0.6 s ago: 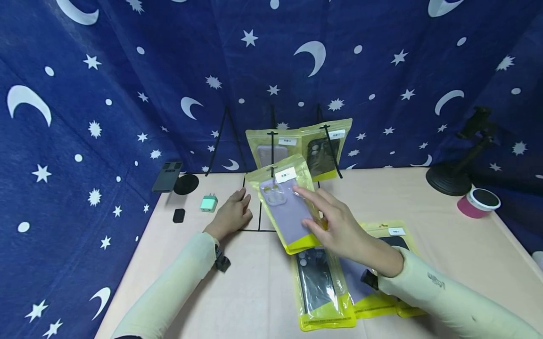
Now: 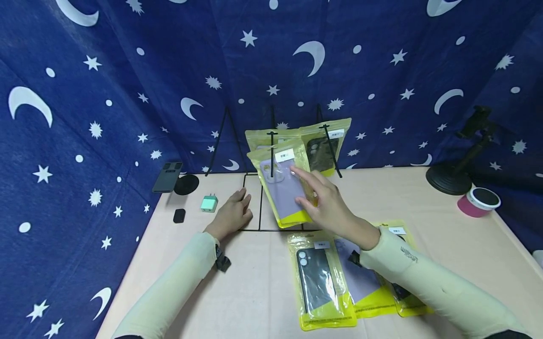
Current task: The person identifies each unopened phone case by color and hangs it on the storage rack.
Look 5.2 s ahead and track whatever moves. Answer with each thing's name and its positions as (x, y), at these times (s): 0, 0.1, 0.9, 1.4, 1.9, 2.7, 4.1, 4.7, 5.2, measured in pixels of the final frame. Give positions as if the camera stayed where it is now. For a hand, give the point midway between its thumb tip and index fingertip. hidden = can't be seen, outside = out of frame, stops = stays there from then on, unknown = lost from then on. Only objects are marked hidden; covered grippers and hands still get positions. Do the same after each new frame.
purple phone case in yellow pouch: (283, 184) (282, 182) (278, 173) (280, 170) (275, 167) stops
right hand: (299, 185) (298, 183) (295, 181) (298, 184) (316, 193) (391, 212) (407, 254) (401, 258) (403, 258)

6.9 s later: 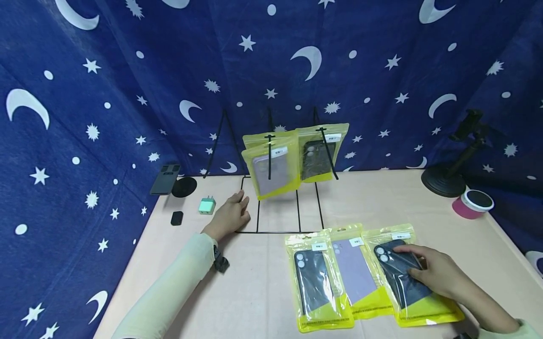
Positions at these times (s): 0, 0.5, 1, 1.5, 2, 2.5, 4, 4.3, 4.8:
black phone case in yellow pouch: (405, 273) (395, 254) (375, 239) (360, 228) (354, 222) (353, 218) (341, 200) (337, 187) (331, 178)
right hand: (408, 261) (405, 247) (388, 237) (374, 230) (364, 221) (364, 219) (353, 197) (349, 183) (344, 173)

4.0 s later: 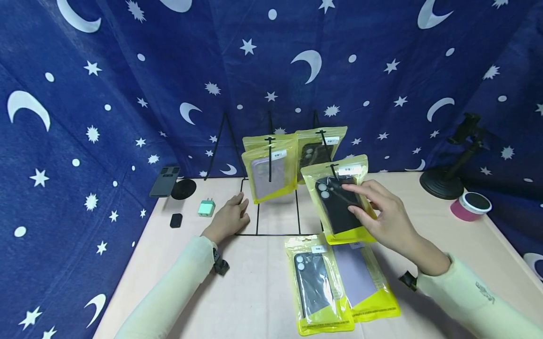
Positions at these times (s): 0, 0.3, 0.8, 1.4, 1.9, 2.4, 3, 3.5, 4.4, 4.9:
black phone case in yellow pouch: (341, 202) (337, 190) (330, 180) (327, 172) (321, 170) stops
right hand: (353, 199) (349, 185) (344, 175) (340, 174) (346, 175) (376, 184) (388, 240) (368, 264) (358, 268) (358, 262)

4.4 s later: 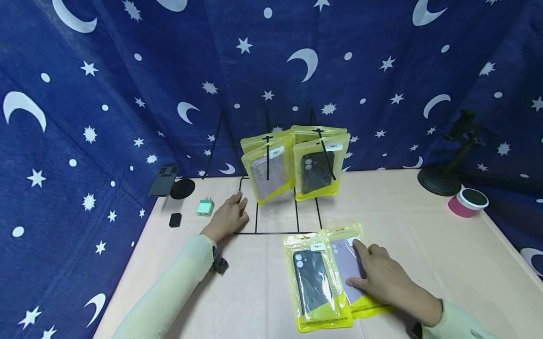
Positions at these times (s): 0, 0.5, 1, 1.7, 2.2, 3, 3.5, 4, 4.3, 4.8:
purple phone case in yellow pouch: (354, 270) (353, 270) (354, 270) (361, 269) (365, 257) (328, 237) (299, 223) (283, 216) stops
right hand: (357, 265) (356, 260) (359, 258) (363, 261) (370, 250) (341, 237) (314, 225) (297, 216) (296, 214) (296, 210)

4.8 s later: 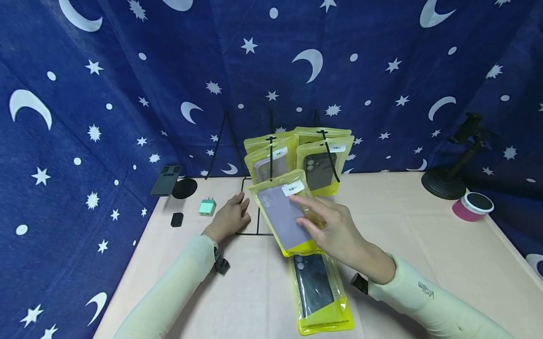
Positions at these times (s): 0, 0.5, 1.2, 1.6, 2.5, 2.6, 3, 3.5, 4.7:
purple phone case in yellow pouch: (288, 214) (286, 216) (287, 221) (286, 220) (283, 202) (282, 199) (282, 196) (279, 191) (275, 189)
right hand: (299, 212) (297, 211) (297, 216) (297, 214) (294, 197) (294, 194) (293, 194) (293, 197) (325, 218)

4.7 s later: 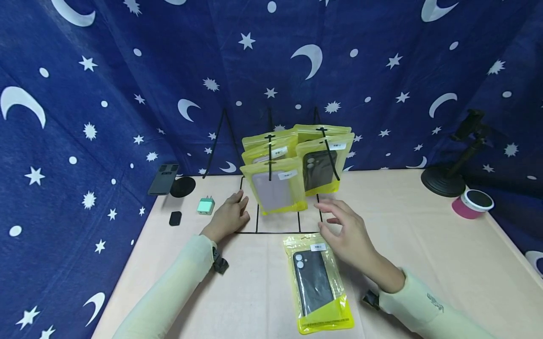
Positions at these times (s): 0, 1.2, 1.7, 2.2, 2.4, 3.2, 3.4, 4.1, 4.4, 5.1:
black phone case in yellow pouch: (315, 282) (316, 284) (315, 283) (315, 282) (319, 278) (325, 280) (325, 282) (330, 281) (335, 276) (357, 246)
right hand: (325, 217) (320, 271) (314, 275) (311, 276) (317, 275) (323, 270) (326, 267) (334, 266) (340, 261) (364, 233)

